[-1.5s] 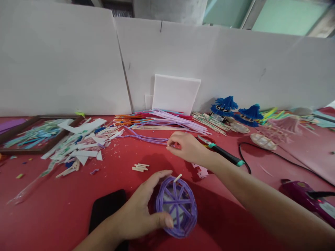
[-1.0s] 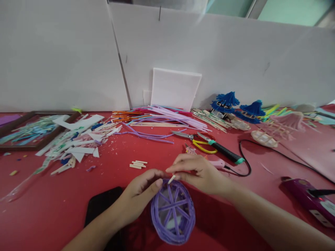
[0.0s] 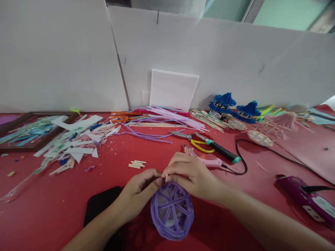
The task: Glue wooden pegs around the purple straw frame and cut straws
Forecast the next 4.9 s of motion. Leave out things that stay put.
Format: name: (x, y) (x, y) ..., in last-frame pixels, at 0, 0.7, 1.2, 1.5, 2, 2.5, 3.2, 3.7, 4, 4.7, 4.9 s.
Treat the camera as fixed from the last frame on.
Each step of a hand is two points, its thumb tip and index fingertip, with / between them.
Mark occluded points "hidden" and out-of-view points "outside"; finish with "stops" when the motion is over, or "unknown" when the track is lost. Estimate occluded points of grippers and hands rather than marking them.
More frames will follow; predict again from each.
short wooden peg: hidden (183, 164) (179, 177) (178, 180) (178, 181) stops
left hand: (165, 179)/(164, 187) (162, 188)/(166, 165) (163, 194)/(170, 178) (163, 191)/(170, 174) (162, 192)/(169, 175) (167, 207)/(166, 171) (172, 246)/(161, 162) (171, 242)/(163, 164) (173, 245)/(164, 166) (160, 197)/(166, 171) (162, 197)/(170, 175)
right hand: (166, 176)/(163, 182) (184, 168)/(172, 159) (181, 175)/(177, 175) (181, 180)/(176, 178) (180, 182)/(175, 181) (180, 184)/(175, 184) (180, 184)/(175, 184) (179, 184)/(174, 185) (179, 184)/(173, 181) (185, 184)/(176, 180) (183, 183)/(176, 181)

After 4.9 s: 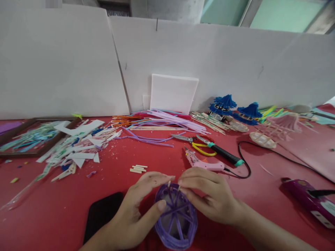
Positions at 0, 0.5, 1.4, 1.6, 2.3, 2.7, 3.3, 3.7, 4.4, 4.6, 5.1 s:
round purple straw frame: (176, 218) (177, 217) (176, 219) (176, 219) (175, 218) (172, 214) (171, 207) (174, 218) (175, 220) (176, 221) (175, 217)
short wooden peg: (169, 183) (170, 184) hidden hidden (168, 187) (163, 184) (160, 180) (158, 197) (158, 199) (158, 201) (156, 203)
short wooden peg: (180, 188) (181, 186) (170, 183) (170, 184) (179, 189) (174, 185) (171, 179) (168, 192) stops
short wooden peg: (141, 166) (141, 166) (141, 166) (141, 166) (141, 166) (148, 160) (173, 167) stops
left hand: (164, 203)/(173, 180) (162, 196)/(164, 171) (164, 186)/(165, 171) (163, 187)/(164, 173) (163, 190)/(167, 184) (160, 186)/(164, 183) (154, 180)/(160, 180) (163, 180)/(163, 192) (169, 186)/(160, 203) (168, 185)/(161, 201) (152, 192)/(164, 179)
right hand: (186, 189)/(178, 187) (173, 187)/(165, 173) (170, 185)/(171, 189) (170, 185)/(170, 190) (156, 160)/(150, 159) (155, 164)/(151, 162) (185, 166)/(171, 165) (168, 194)/(165, 193) (168, 191)/(165, 195) (172, 185)/(165, 180) (214, 170)/(201, 159)

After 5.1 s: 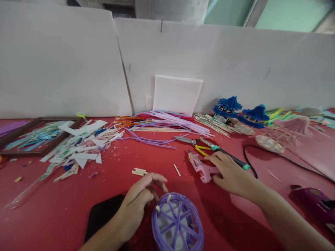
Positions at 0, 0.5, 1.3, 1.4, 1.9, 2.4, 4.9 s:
round purple straw frame: (177, 224) (174, 216) (169, 205) (169, 204) (169, 203) (172, 207) (151, 183)
pink hot glue gun: (204, 167) (208, 157) (205, 166) (206, 165) (206, 168) (203, 168) (209, 196)
short wooden peg: (158, 208) (160, 195) (162, 177) (160, 176) (161, 174) (168, 176) (144, 159)
short wooden peg: (169, 198) (171, 190) (173, 178) (171, 176) (172, 175) (179, 178) (158, 160)
right hand: (218, 175)/(204, 162) (203, 170)/(199, 162) (191, 175)/(189, 175) (191, 177)/(189, 177) (185, 180)/(188, 186) (183, 190)/(184, 185) (207, 200)/(199, 192)

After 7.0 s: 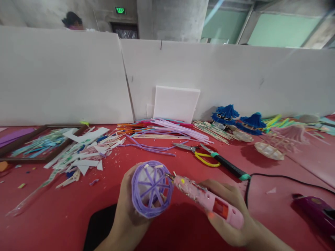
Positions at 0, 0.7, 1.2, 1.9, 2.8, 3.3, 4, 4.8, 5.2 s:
round purple straw frame: (152, 190) (153, 188) (152, 187) (169, 201) (172, 217) (178, 219) stops
pink hot glue gun: (208, 201) (205, 206) (205, 209) (206, 168) (207, 170) stops
short wooden peg: (146, 167) (146, 164) (146, 163) (159, 176) (153, 223) (162, 229) stops
short wooden peg: (159, 167) (158, 164) (157, 163) (169, 176) (156, 204) (162, 207) stops
short wooden peg: (175, 174) (175, 174) (175, 174) (175, 174) (181, 169) (172, 186) (170, 193) stops
left hand: (155, 182)/(143, 168) (156, 186)/(143, 168) (162, 201)/(142, 169) (156, 225)/(153, 172) (156, 178)/(150, 206) (163, 194)/(156, 210) (165, 194)/(161, 204) (164, 194)/(159, 207) (163, 194)/(158, 206)
right hand: (208, 209)/(200, 196) (205, 209)/(201, 202) (213, 219)/(200, 199) (221, 169)/(202, 154) (184, 170)/(181, 169) (174, 186)/(172, 176) (172, 193)/(167, 193) (170, 196)/(166, 197) (171, 194)/(166, 195)

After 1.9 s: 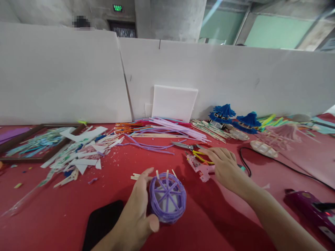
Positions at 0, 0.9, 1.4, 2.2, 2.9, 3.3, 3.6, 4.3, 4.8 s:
round purple straw frame: (167, 198) (170, 214) (176, 216) (176, 218) (176, 218) (176, 217) (176, 218) (177, 214) (178, 216)
short wooden peg: (158, 174) (152, 220) (161, 225) (161, 226) (161, 226) (161, 226) (161, 225) (162, 225) (162, 229)
short wooden peg: (167, 174) (155, 201) (161, 204) (161, 205) (161, 205) (161, 205) (161, 205) (162, 205) (162, 208)
short wooden peg: (174, 174) (179, 167) (170, 183) (168, 191) stops
left hand: (155, 221)/(152, 171) (154, 176)/(148, 204) (161, 192)/(155, 207) (163, 192)/(160, 201) (163, 192)/(158, 204) (162, 191)/(157, 203) (161, 191)/(156, 204) (157, 189)/(161, 190) (163, 213)/(171, 186)
right hand: (218, 166)/(199, 153) (182, 168)/(179, 168) (172, 183)/(170, 174) (171, 190)/(166, 190) (169, 193)/(165, 194) (169, 191)/(164, 192) (169, 193)/(164, 193) (190, 161)/(185, 153) (213, 177)/(201, 165)

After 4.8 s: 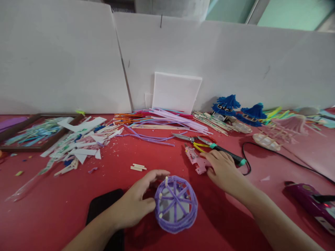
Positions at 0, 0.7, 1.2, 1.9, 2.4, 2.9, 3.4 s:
round purple straw frame: (176, 204) (169, 196) (163, 185) (164, 183) (159, 181) stops
pink hot glue gun: (200, 161) (204, 163) (198, 166) (203, 165) (199, 165) (199, 165) (227, 174)
short wooden peg: (161, 215) (152, 187) (153, 162) (155, 160) (153, 158) (154, 157) (156, 156)
short wooden peg: (160, 197) (159, 176) (163, 162) (164, 161) stops
short wooden peg: (166, 181) (170, 170) (174, 166) stops
left hand: (162, 201)/(170, 175) (153, 167)/(156, 173) (140, 171)/(154, 161) (162, 192)/(149, 156) (171, 206)/(143, 156) (172, 207)/(148, 160) (171, 201)/(155, 162)
right hand: (212, 168)/(201, 156) (192, 165)/(186, 166) (189, 167)/(181, 164) (188, 167)/(184, 166) (180, 174)/(179, 171) (180, 176)/(179, 179) (217, 174)/(213, 164)

